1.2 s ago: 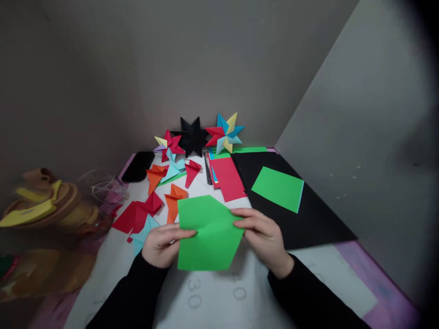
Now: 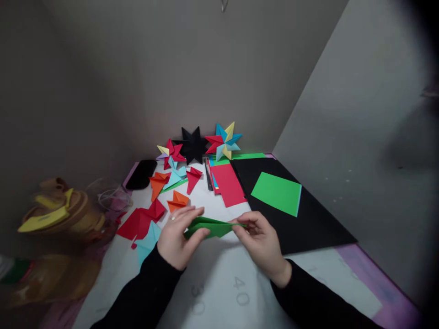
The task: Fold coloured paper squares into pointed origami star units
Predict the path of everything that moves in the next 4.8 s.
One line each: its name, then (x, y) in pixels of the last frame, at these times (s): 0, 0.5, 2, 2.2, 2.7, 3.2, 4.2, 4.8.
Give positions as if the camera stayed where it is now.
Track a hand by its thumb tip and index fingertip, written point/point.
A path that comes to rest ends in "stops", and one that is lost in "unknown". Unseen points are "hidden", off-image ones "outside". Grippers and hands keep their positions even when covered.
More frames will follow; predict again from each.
green folded paper: (211, 228) (204, 215) (208, 214) (207, 216) (207, 217) (205, 217) (216, 220) (213, 222)
left hand: (206, 229)/(205, 212) (198, 207)/(199, 196) (201, 209)/(204, 204) (200, 209)/(204, 204) (200, 208)/(203, 208) (201, 209)/(202, 211) (210, 213)/(207, 216) (209, 213)/(203, 214)
right hand: (235, 225)/(239, 221) (222, 200)/(223, 193) (219, 207)/(221, 209) (220, 206)/(222, 210) (219, 205)/(218, 201) (223, 200)/(225, 197) (215, 207)/(215, 197) (215, 210)/(220, 215)

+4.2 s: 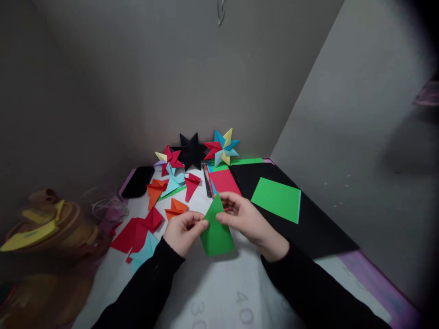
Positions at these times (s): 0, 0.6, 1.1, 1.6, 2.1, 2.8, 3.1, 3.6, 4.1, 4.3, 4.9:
green folded paper: (217, 230) (213, 233) (187, 221) (205, 246) (209, 235) (197, 205) (206, 208) (230, 254) (221, 234) (214, 232) (214, 234)
left hand: (210, 223)/(207, 226) (209, 223)/(203, 224) (171, 199)/(170, 204) (200, 217)/(199, 221) (195, 212)/(195, 211) (187, 212)/(193, 213) (197, 224)/(204, 227) (203, 254)/(210, 265) (203, 266)/(214, 263) (205, 273)/(218, 263) (215, 286)/(220, 274)
right hand: (215, 217)/(215, 205) (215, 220)/(220, 225) (213, 226)/(214, 231) (209, 228)/(211, 235) (213, 214)/(218, 221) (226, 199)/(220, 196) (220, 211)/(218, 188) (252, 257)/(235, 256) (227, 263)/(218, 260) (226, 255)/(216, 251) (233, 238)/(228, 242)

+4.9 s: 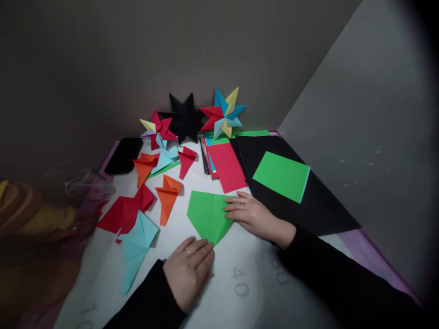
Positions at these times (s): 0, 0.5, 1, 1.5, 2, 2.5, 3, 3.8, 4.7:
green folded paper: (210, 215) (211, 216) (206, 217) (203, 216) (195, 218) (194, 218) (194, 218) (194, 219) (196, 215)
left hand: (211, 266)/(216, 253) (209, 262)/(214, 251) (208, 264)/(214, 249) (213, 262)/(217, 250) (207, 240)/(214, 232) (208, 240)/(218, 228) (209, 239)/(212, 225) (211, 241)/(211, 226) (209, 243)/(213, 226)
right hand: (231, 218)/(225, 222) (235, 221)/(231, 222) (226, 215)/(229, 219) (219, 210)/(220, 213) (206, 208)/(207, 212) (201, 208)/(202, 210) (201, 207)/(201, 209) (201, 206)/(200, 207) (223, 239)/(207, 248)

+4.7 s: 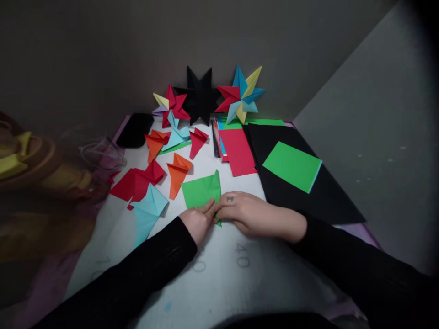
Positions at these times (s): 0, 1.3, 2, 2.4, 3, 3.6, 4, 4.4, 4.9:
left hand: (214, 219)/(218, 205) (210, 218)/(215, 205) (211, 217)/(215, 205) (211, 217)/(215, 204) (209, 217)/(215, 205) (211, 217)/(216, 204) (204, 218)/(215, 204) stops
right hand: (230, 214)/(214, 221) (236, 224)/(220, 225) (247, 234)/(227, 228) (213, 190)/(208, 187) (212, 188)/(211, 189) (211, 188)/(211, 188) (214, 187)/(207, 183) (232, 210)/(216, 207) (228, 218)/(219, 217)

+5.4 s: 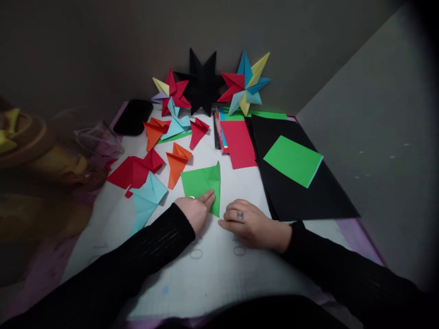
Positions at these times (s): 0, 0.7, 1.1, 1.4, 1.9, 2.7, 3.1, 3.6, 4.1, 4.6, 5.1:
light blue origami unit: (147, 197) (147, 197) (147, 197) (147, 197) (147, 197) (147, 197) (147, 197) (147, 197) (147, 197) (156, 179) (160, 178)
left hand: (203, 211)/(214, 196) (202, 209)/(213, 195) (203, 208)/(213, 196) (202, 209)/(213, 195) (203, 210)/(214, 195) (205, 209)/(215, 196) (193, 200)/(200, 188) (189, 197)/(191, 179) (199, 208)/(199, 208) (204, 192)/(198, 194) (205, 189)/(197, 191)
right hand: (235, 228)/(221, 228) (227, 200)/(220, 194) (227, 185)/(221, 178) (227, 174)/(221, 166) (229, 195)/(222, 183) (230, 215)/(219, 222) (232, 211)/(214, 206) (230, 209)/(214, 205) (236, 212)/(216, 212) (233, 215)/(214, 213) (232, 215)/(214, 212)

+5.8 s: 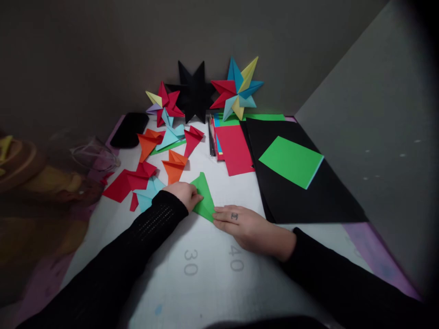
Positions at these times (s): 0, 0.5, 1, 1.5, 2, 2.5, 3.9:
left hand: (202, 196)/(193, 200) (201, 195)/(193, 200) (201, 196)/(191, 199) (195, 194)/(188, 196) (199, 226)/(206, 209) (205, 224)/(205, 208) (206, 230)/(204, 208)
right hand: (230, 227)/(212, 224) (226, 229)/(214, 227) (225, 231)/(212, 226) (225, 230)/(212, 229) (224, 230)/(208, 223) (234, 225)/(215, 226) (228, 236)/(211, 229)

